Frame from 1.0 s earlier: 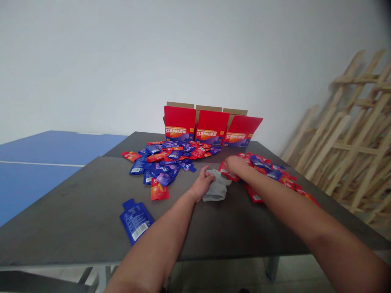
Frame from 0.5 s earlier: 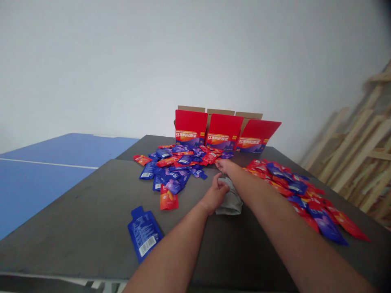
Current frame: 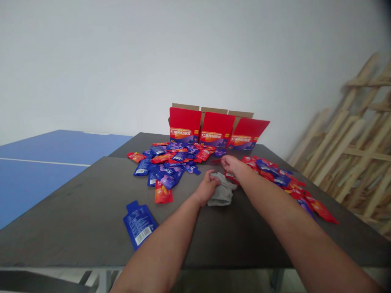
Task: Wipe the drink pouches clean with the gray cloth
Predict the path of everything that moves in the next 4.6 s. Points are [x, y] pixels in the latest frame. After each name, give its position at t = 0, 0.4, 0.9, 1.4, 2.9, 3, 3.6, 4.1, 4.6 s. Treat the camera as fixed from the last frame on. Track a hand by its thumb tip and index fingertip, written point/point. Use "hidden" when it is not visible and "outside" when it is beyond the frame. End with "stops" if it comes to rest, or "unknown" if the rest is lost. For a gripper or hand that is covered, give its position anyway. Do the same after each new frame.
gray cloth: [222, 191] [217, 195] [215, 191] [215, 197] [215, 196] [216, 195] [219, 188] [212, 197] [219, 191]
red drink pouch: [210, 164] [211, 174] [202, 178] [203, 176] [210, 181] [211, 182] [210, 181] [212, 178] [214, 186]
left hand: [219, 180]/[215, 172] [220, 176]/[211, 164] [191, 164]/[200, 169] [197, 165]/[208, 165] [208, 170]/[216, 172] [209, 171]/[217, 174] [207, 171]/[216, 173] [211, 171]/[219, 177] [213, 175]/[218, 182]

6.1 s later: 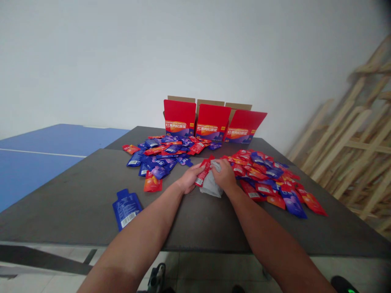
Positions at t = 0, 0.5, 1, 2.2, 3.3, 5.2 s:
gray cloth: [211, 181] [207, 188] [209, 183] [205, 184] stops
red drink pouch: [203, 173] [195, 167] [200, 175] [199, 177] [197, 168] hidden
left hand: [207, 168]/[211, 163] [192, 158]/[202, 161] [202, 164]/[211, 168] [205, 165]/[214, 171] [194, 159]/[203, 159] [208, 169]/[205, 161]
right hand: [213, 166]/[212, 163] [202, 181]/[198, 176] [209, 170]/[204, 164] [208, 167]/[207, 161] [202, 173]/[196, 164] [214, 141]/[214, 143]

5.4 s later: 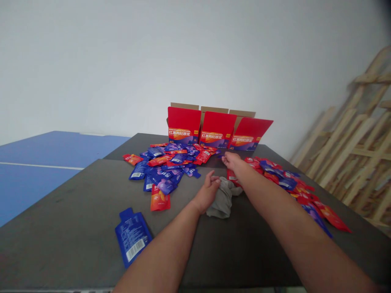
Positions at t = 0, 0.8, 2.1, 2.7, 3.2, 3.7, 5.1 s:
gray cloth: [222, 198] [217, 201] [233, 192] [224, 205] [231, 192] [221, 212] [227, 208]
blue drink pouch: [218, 157] [201, 169] [216, 182] [214, 180] [213, 182] [212, 178] [203, 175]
left hand: [218, 180]/[215, 172] [203, 169]/[199, 166] [219, 184]/[221, 175] [213, 174]/[222, 179] [212, 174]/[220, 179] [214, 175]/[221, 182] [204, 171]/[205, 168]

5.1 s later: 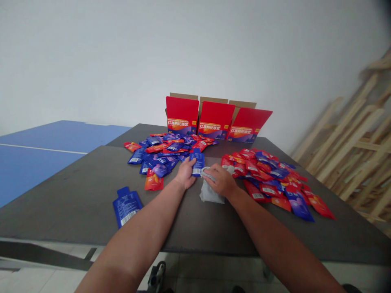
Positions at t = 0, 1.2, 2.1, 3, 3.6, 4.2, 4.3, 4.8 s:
gray cloth: [211, 190] [212, 192] [220, 177] [211, 184] [209, 189] [204, 187] stops
blue drink pouch: [197, 163] [200, 164] [207, 170] [204, 175] [197, 163] [203, 165] [204, 165] hidden
left hand: [197, 159]/[198, 156] [197, 157]/[206, 161] [207, 164]/[213, 167] [209, 165]/[217, 172] [193, 155]/[206, 159] unknown
right hand: [205, 177]/[203, 173] [201, 183]/[198, 181] [224, 158]/[223, 158] [216, 163]/[215, 160] [210, 171]/[212, 164] [207, 173]/[203, 161] [211, 170]/[206, 160] [252, 167]/[253, 167]

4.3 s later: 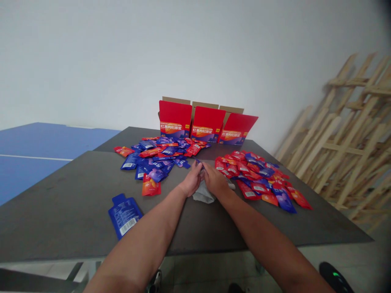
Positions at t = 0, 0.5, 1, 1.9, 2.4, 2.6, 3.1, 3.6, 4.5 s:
gray cloth: [204, 193] [204, 193] [204, 193] [204, 193] [204, 193] [208, 188] [213, 188] [221, 183] [211, 189]
red drink pouch: [193, 151] [193, 151] [193, 151] [211, 152] [197, 171] [193, 168] [195, 171] [200, 180] [196, 176]
left hand: [201, 163]/[200, 159] [204, 166]/[202, 162] [208, 174]/[204, 165] [194, 163]/[202, 167] [196, 166]/[202, 164] [188, 161]/[195, 159] [193, 162]/[202, 161] [201, 169]/[208, 169] [197, 165]/[204, 170]
right hand: [207, 173]/[202, 163] [243, 168]/[244, 168] [198, 155]/[199, 159] [214, 162]/[213, 166] [210, 170]/[211, 163] [204, 177]/[207, 170] [200, 187]/[196, 182] [209, 172]/[204, 165] [199, 181]/[193, 174]

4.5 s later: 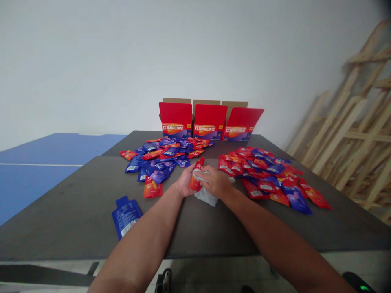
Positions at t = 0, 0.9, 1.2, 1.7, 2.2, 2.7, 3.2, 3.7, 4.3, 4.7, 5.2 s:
gray cloth: [206, 191] [203, 194] [209, 184] [211, 184] [212, 191] [217, 180] [208, 195] [210, 189] [207, 193] [206, 190] [204, 196]
left hand: [199, 164]/[206, 170] [203, 167]/[205, 174] [203, 168]/[207, 175] [194, 163]/[197, 162] [200, 164]/[208, 164] [200, 165]/[208, 166] [196, 160]/[205, 163] [202, 164]/[214, 170] [195, 161]/[203, 164] [201, 164]/[206, 168] [195, 164]/[201, 163]
right hand: [201, 180]/[195, 174] [199, 180]/[194, 173] [211, 165]/[210, 159] [212, 165]/[210, 160] [206, 180]/[201, 175] [215, 166]/[212, 160] [200, 188]/[194, 183] [206, 171]/[204, 164] [202, 179]/[197, 174] [206, 172]/[204, 166] [201, 182]/[196, 167]

